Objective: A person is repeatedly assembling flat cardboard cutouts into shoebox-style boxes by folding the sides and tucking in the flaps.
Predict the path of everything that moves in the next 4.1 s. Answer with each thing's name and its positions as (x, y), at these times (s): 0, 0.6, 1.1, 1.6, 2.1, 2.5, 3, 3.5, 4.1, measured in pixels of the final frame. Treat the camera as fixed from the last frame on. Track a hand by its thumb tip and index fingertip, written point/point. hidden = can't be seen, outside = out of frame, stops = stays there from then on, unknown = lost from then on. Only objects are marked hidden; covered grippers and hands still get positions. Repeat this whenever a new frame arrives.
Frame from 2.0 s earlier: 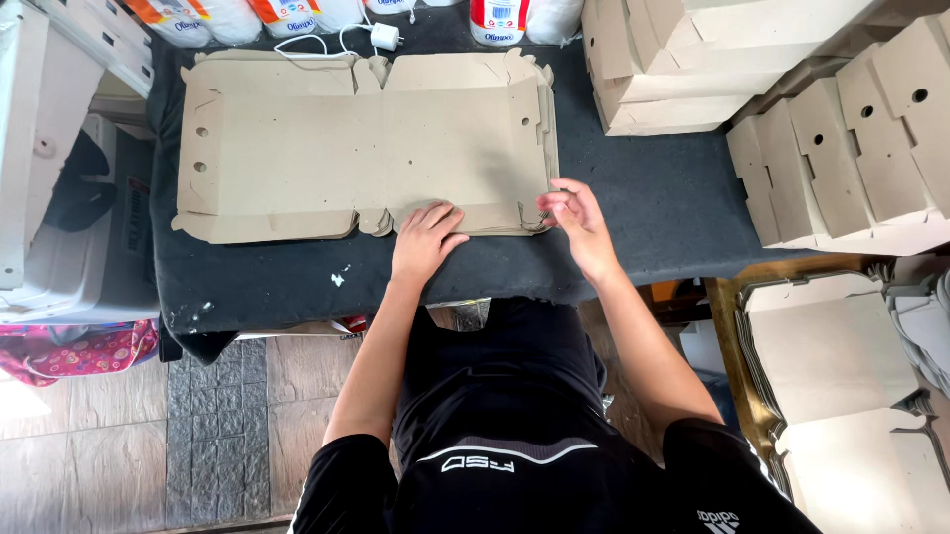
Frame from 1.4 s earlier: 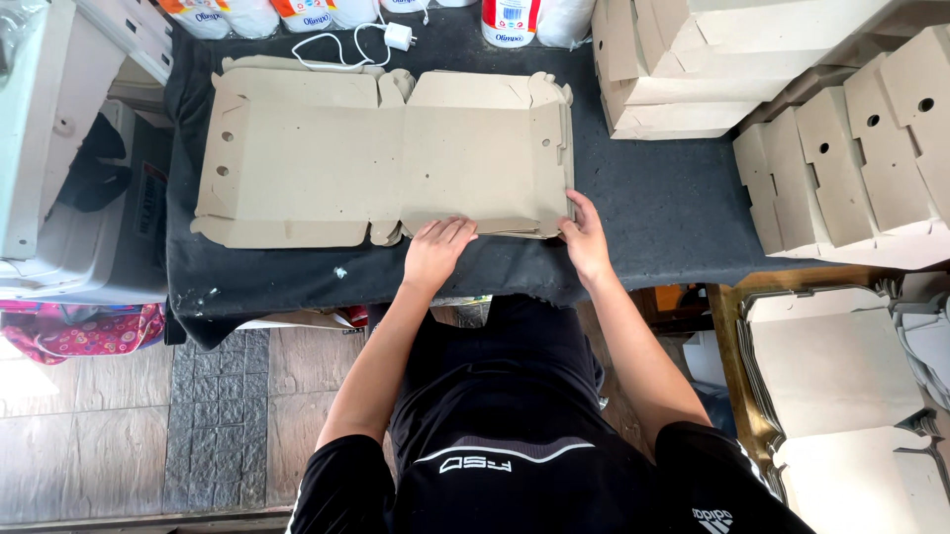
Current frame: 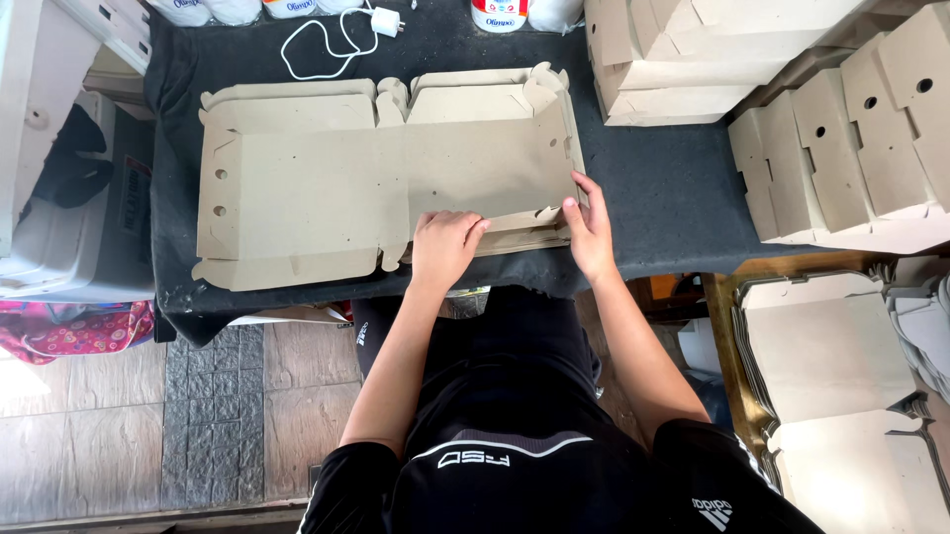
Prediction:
left hand: (484, 226)/(478, 228) (484, 219)/(480, 222) (517, 223)/(516, 224) (526, 219)/(523, 225) (519, 234)/(520, 233) (517, 258)/(521, 254) (512, 282)/(520, 279) stops
right hand: (570, 201)/(574, 172) (537, 211)/(565, 179) (557, 206)/(574, 181) (574, 208)/(581, 188) (527, 226)/(558, 192) (544, 191)/(559, 170) (562, 143)/(566, 141) (571, 141)/(563, 130) (536, 144)/(542, 144)

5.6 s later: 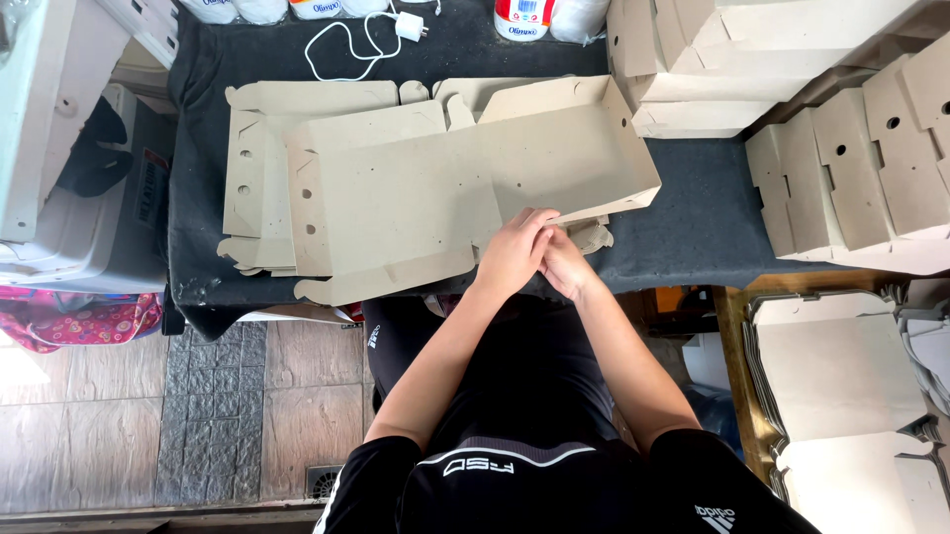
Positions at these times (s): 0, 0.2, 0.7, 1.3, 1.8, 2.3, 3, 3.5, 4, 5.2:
brown cardboard box cutout: (472, 184) (476, 180) (482, 178) (488, 182) (490, 181) (488, 179) (489, 179) (484, 167) (487, 168) (502, 162)
left hand: (548, 234)/(556, 216) (523, 251)/(526, 219) (437, 261)/(434, 249) (456, 253)/(453, 246) (466, 248)/(472, 250) (464, 244)/(466, 247) (468, 243)/(469, 249) (481, 241)/(480, 248) (422, 241)/(412, 236) (491, 222)/(434, 193)
right hand: (525, 238)/(525, 229) (531, 226)/(531, 214) (518, 222)/(520, 214) (511, 214)/(515, 207) (504, 222)/(519, 209) (493, 228)/(517, 211) (498, 229)/(520, 209) (485, 235)/(509, 214) (515, 221)/(521, 211) (508, 257)/(507, 278)

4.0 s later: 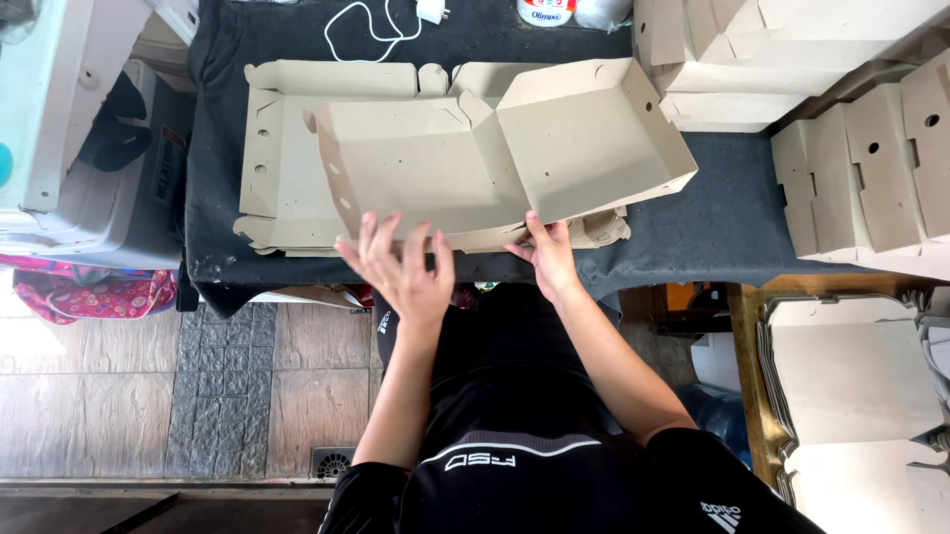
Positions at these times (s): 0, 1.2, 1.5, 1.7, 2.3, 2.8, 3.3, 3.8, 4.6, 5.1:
brown cardboard box cutout: (505, 157) (523, 151) (529, 151) (543, 143) (540, 141) (549, 140) (545, 153) (543, 161) (551, 162) (557, 165)
left hand: (437, 229)/(427, 223) (509, 212)/(452, 181) (524, 217)/(485, 177) (536, 226)/(509, 182) (535, 227)/(512, 178) (538, 235)/(522, 195) (544, 245)/(503, 219) (534, 257)/(503, 239) (538, 261)/(507, 240) (544, 257)/(513, 235)
right hand: (530, 212)/(537, 203) (522, 249)/(520, 270) (553, 220)/(549, 210) (547, 214)/(556, 183) (541, 219)/(542, 204) (545, 212)/(538, 200) (558, 177)/(551, 159) (552, 37)/outside (542, 63)/(537, 24) (535, 76)/(534, 58)

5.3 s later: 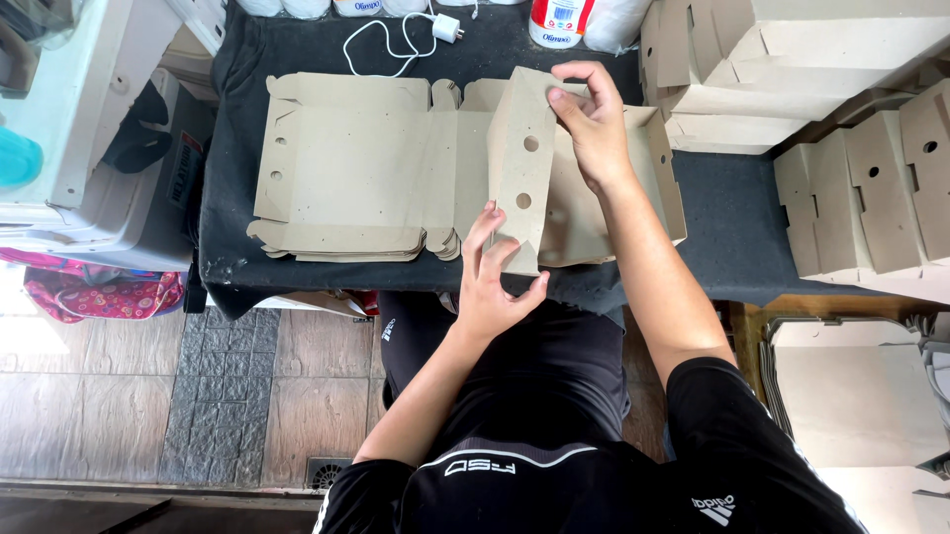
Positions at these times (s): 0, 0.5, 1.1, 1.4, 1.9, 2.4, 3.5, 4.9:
brown cardboard box cutout: (564, 178) (546, 183) (525, 194) (519, 191) (561, 170) (566, 183) stops
left hand: (542, 269)/(518, 245) (513, 278)/(484, 260) (490, 323)/(448, 294) (436, 310)/(397, 304) (432, 257)/(393, 228) (419, 242)/(404, 208) (414, 270)/(413, 231) (469, 250)/(439, 231)
right hand: (550, 90)/(556, 77) (527, 106)/(543, 84) (489, 150)/(513, 121) (424, 209)/(433, 184) (403, 240)/(392, 239) (482, 182)/(474, 159) (565, 91)/(541, 90) (535, 127)/(530, 100)

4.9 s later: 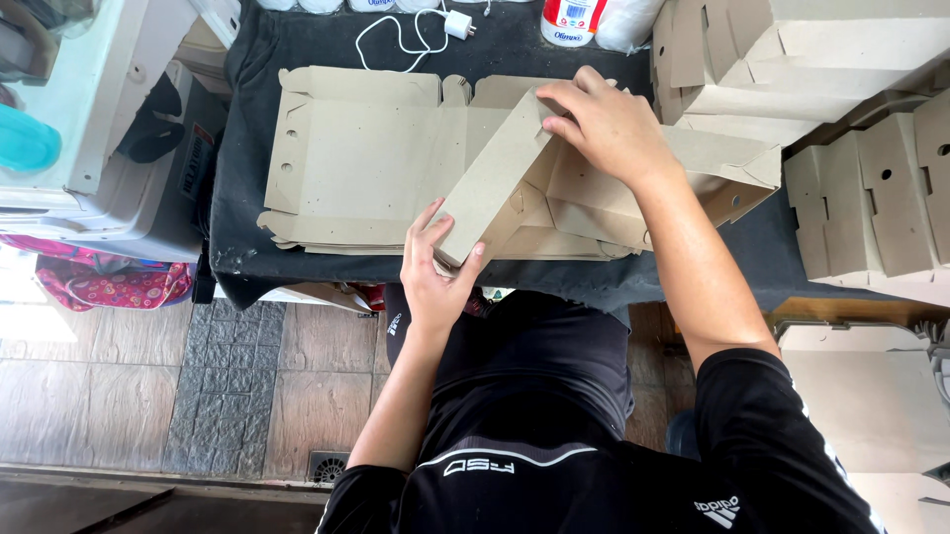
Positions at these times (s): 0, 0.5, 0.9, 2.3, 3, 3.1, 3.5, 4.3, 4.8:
left hand: (480, 242)/(449, 222) (482, 241)/(449, 223) (460, 227)/(432, 203) (439, 230)/(372, 186) (443, 243)/(419, 222) (434, 234)/(413, 226) (478, 232)/(442, 191) (557, 230)/(534, 190) (558, 235)/(542, 180)
right hand: (548, 121)/(544, 94) (546, 120)/(543, 95) (568, 105)/(556, 89) (802, 134)/(797, 94) (749, 193)/(738, 176) (759, 188)/(753, 175) (702, 192)/(726, 163) (573, 206)/(643, 149) (572, 218)/(644, 157)

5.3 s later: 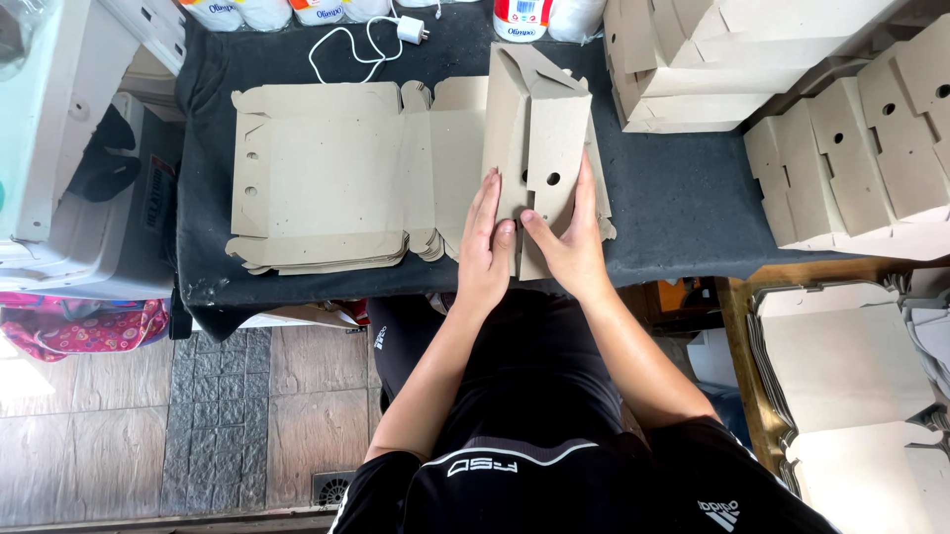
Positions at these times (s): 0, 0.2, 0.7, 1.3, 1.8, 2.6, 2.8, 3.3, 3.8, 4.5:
brown cardboard box cutout: (534, 157) (532, 158) (524, 147) (527, 144) (496, 141) (596, 167) (655, 150) (740, 83) (790, 30) outside
left hand: (511, 223)/(499, 177) (508, 224)/(498, 178) (509, 215)/(496, 169) (504, 213)/(482, 169) (537, 239)/(470, 177) (533, 220)/(501, 171) (587, 231)/(552, 165) (665, 181)/(619, 104) (710, 39)/outside outside
right hand: (519, 210)/(579, 143) (513, 213)/(577, 141) (507, 216)/(569, 146) (511, 207)/(575, 143) (525, 224)/(521, 170) (695, 245)/(696, 222) (742, 241)/(739, 219) (818, 198)/(840, 180) (871, 81)/(895, 102) (791, 25)/outside

